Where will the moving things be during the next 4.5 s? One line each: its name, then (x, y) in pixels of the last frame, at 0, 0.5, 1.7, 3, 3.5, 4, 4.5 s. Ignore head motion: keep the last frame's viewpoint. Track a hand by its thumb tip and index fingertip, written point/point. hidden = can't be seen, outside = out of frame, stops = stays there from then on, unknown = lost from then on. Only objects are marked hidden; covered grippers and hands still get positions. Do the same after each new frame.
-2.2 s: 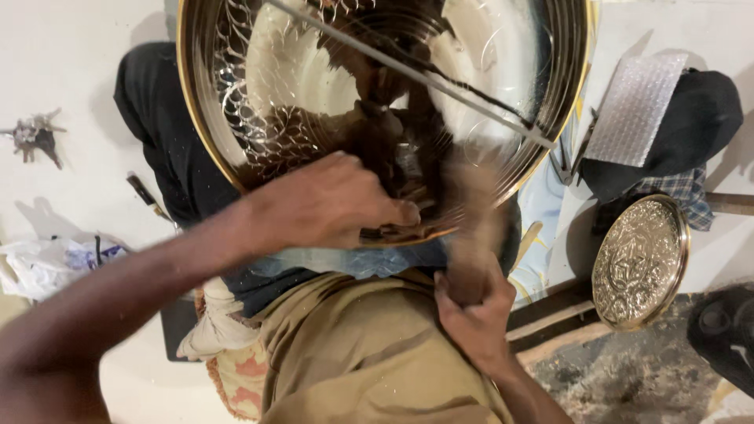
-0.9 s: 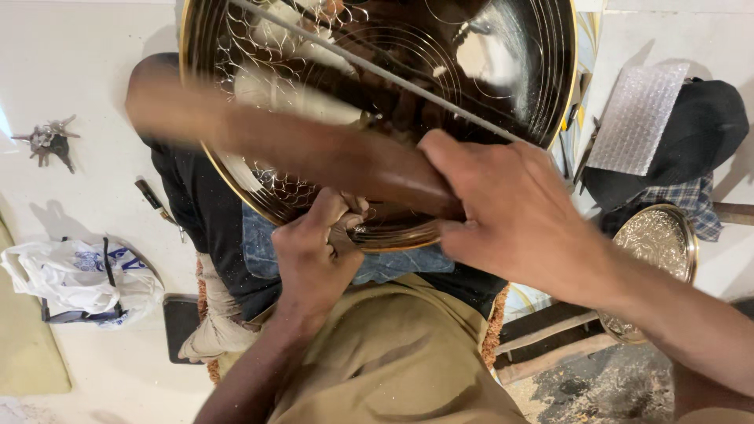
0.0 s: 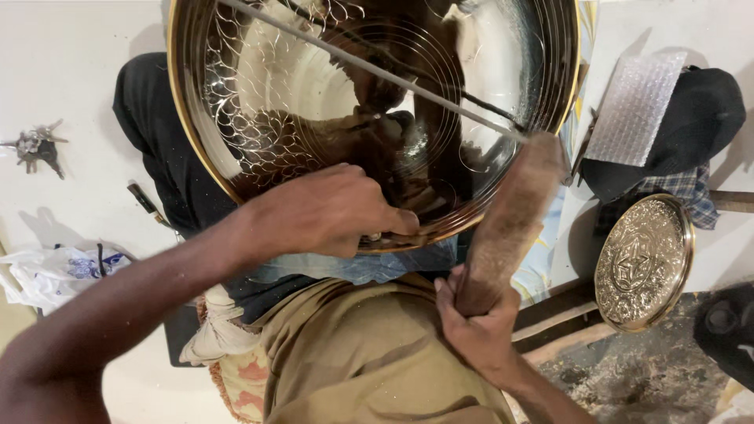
wooden mallet stick: (512, 224) (454, 240) (513, 283) (284, 114) (341, 193) (389, 185) (491, 228)
small metal engraving chisel: (379, 236) (392, 250) (412, 246) (353, 223) (348, 229) (374, 224) (405, 241)
left hand: (356, 226)/(406, 228) (385, 246)/(421, 247) (362, 219)/(414, 235) (337, 217)/(341, 205) (355, 241)/(352, 211) (360, 238)/(389, 199) (367, 233)/(414, 228)
right hand: (445, 281)/(463, 262) (442, 281)/(459, 271) (452, 287)/(460, 272) (459, 232)/(464, 199) (485, 230)/(470, 189) (483, 261)/(497, 232) (449, 287)/(467, 270)

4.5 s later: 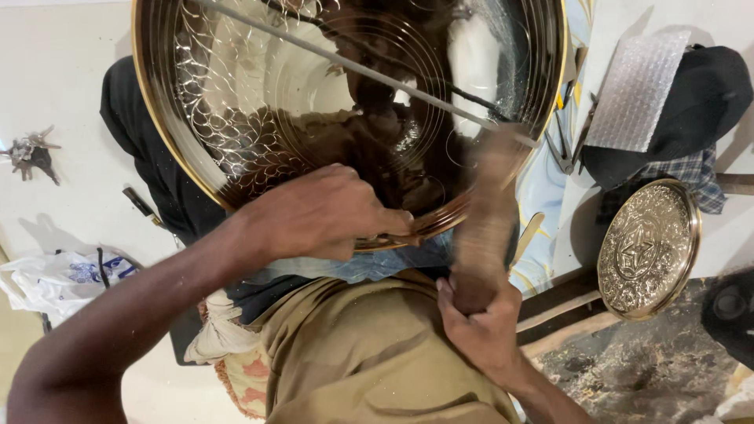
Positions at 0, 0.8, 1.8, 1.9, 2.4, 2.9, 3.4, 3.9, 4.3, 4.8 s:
wooden mallet stick: (488, 220) (468, 215) (454, 226) (521, 232) (386, 186) (268, 112) (293, 166) (377, 120) (465, 171) (430, 216)
small metal engraving chisel: (398, 237) (390, 209) (401, 223) (401, 221) (356, 221) (356, 221) (349, 225) (379, 209) (392, 217) (381, 225)
left hand: (360, 230)/(407, 224) (358, 216)/(403, 201) (380, 205)/(416, 209) (385, 223)/(401, 215) (349, 228)/(356, 201) (339, 212)/(344, 191) (342, 213)/(348, 207) (352, 237)/(376, 197) (363, 230)/(391, 211) (390, 235)/(411, 218)
right hand: (446, 282)/(464, 263) (433, 282)/(458, 275) (461, 279)/(473, 266) (466, 279)/(478, 261) (504, 252)/(504, 213) (443, 223)/(425, 169) (450, 214)/(431, 143) (495, 246)/(492, 203) (477, 275)/(490, 242) (467, 295)/(483, 270)

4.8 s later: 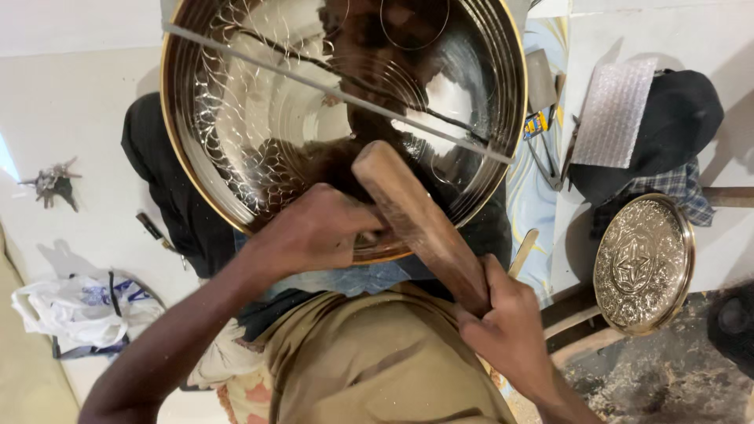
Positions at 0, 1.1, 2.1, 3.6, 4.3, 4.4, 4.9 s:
wooden mallet stick: (422, 228) (479, 210) (336, 150) (371, 125) (391, 180) (396, 192) (508, 220)
small metal engraving chisel: (375, 236) (401, 221) (350, 220) (372, 212) (374, 224) (380, 223) (408, 220)
left hand: (382, 245)/(402, 229) (362, 226)/(403, 214) (337, 224)/(344, 203) (349, 229)/(371, 198) (359, 234)/(381, 214) (360, 236)/(377, 217) (363, 208)/(414, 204)
right hand: (459, 303)/(472, 278) (471, 282)/(482, 264) (469, 224)/(467, 188) (480, 234)/(481, 191) (477, 268)/(479, 225) (467, 268)/(469, 227) (433, 286)/(454, 271)

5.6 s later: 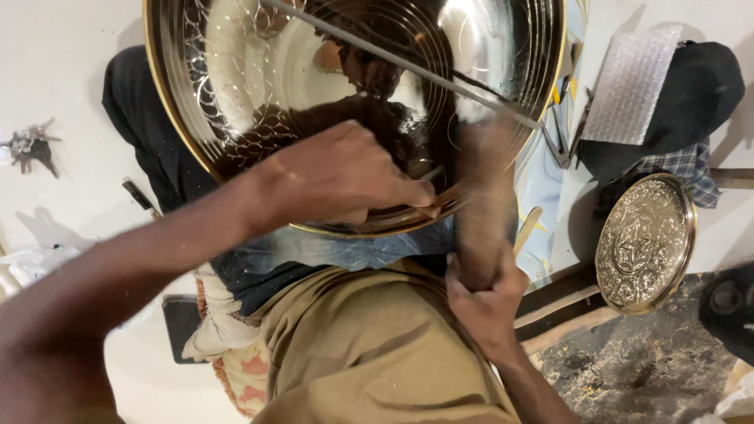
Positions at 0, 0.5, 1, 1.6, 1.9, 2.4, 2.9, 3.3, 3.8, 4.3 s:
wooden mallet stick: (484, 203) (449, 112) (357, 164) (308, 101) (292, 143) (339, 128) (391, 147) (467, 107) (377, 127) (297, 102)
small metal engraving chisel: (424, 208) (389, 177) (351, 205) (361, 181) (355, 199) (380, 179) (384, 183) (394, 156) (363, 178) (356, 176)
left hand: (381, 190)/(431, 191) (355, 198)/(384, 163) (353, 201)/(351, 181) (349, 193)/(352, 159) (351, 193)/(357, 175) (368, 202)/(374, 154) (375, 203)/(380, 175) (355, 179)/(390, 148) (351, 197)/(357, 142) (345, 196)/(345, 154)
right hand: (450, 264)/(467, 252) (495, 233)/(504, 204) (505, 198)/(502, 169) (496, 183)/(477, 140) (460, 188)/(453, 118) (488, 189)/(486, 138) (512, 217)/(513, 171) (474, 222)/(487, 198) (512, 209)/(512, 168) (482, 182)/(478, 149)

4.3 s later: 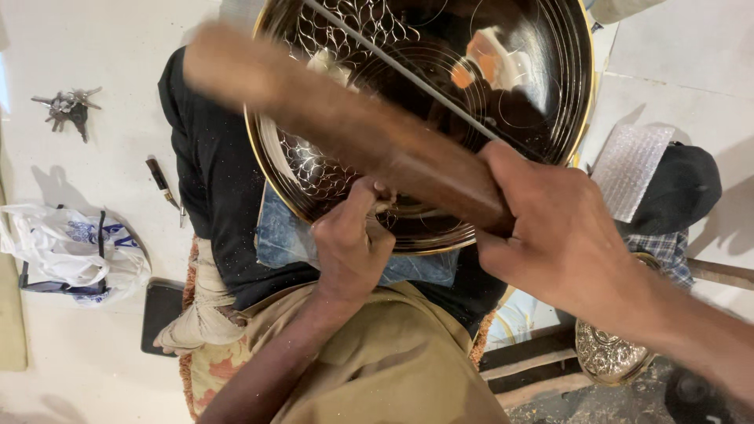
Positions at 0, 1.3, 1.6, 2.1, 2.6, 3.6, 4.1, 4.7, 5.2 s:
wooden mallet stick: (351, 130) (425, 160) (394, 166) (409, 125) (329, 140) (421, 148) (368, 146) (427, 213) (471, 259)
small metal engraving chisel: (382, 203) (401, 201) (385, 216) (384, 203) (383, 210) (392, 217) (391, 224) (408, 235) (438, 249)
left hand: (367, 218)/(377, 182) (367, 218)/(403, 183) (371, 223)/(383, 202) (369, 201)/(385, 174) (369, 216)/(382, 188) (379, 222)/(397, 202) (378, 222)/(387, 215) (401, 242)/(442, 216) (423, 243)/(451, 244)
right hand: (497, 231)/(499, 201) (490, 263)/(501, 227) (493, 254)/(501, 208) (471, 239)/(479, 210) (471, 210)/(468, 163) (472, 260)/(482, 223) (487, 226)/(489, 174) (497, 298)/(514, 271) (448, 320)/(469, 316)

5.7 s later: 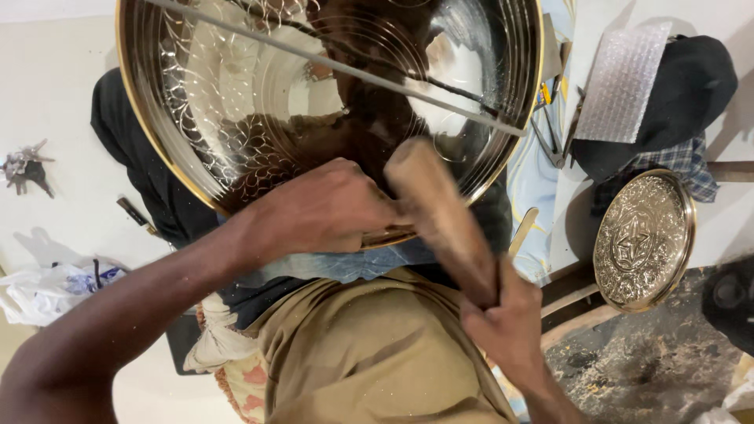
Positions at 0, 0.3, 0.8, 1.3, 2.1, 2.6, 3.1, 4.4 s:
wooden mallet stick: (445, 221) (510, 189) (427, 136) (350, 185) (412, 176) (455, 217) (483, 241) (397, 185)
small metal engraving chisel: (398, 225) (399, 217) (362, 197) (354, 224) (391, 220) (407, 221) (424, 231) hidden
left hand: (383, 215)/(421, 213) (356, 223)/(400, 205) (348, 213)/(360, 179) (351, 209)/(355, 198) (365, 229)/(405, 200) (402, 213)/(435, 210) (403, 221)/(423, 222) (337, 194)/(362, 179)
right hand: (459, 290)/(475, 266) (463, 266)/(480, 244) (450, 240)/(471, 219) (492, 214)/(493, 183) (481, 255)/(494, 221) (460, 296)/(479, 274) (451, 291)/(470, 286) (468, 264)/(473, 232)

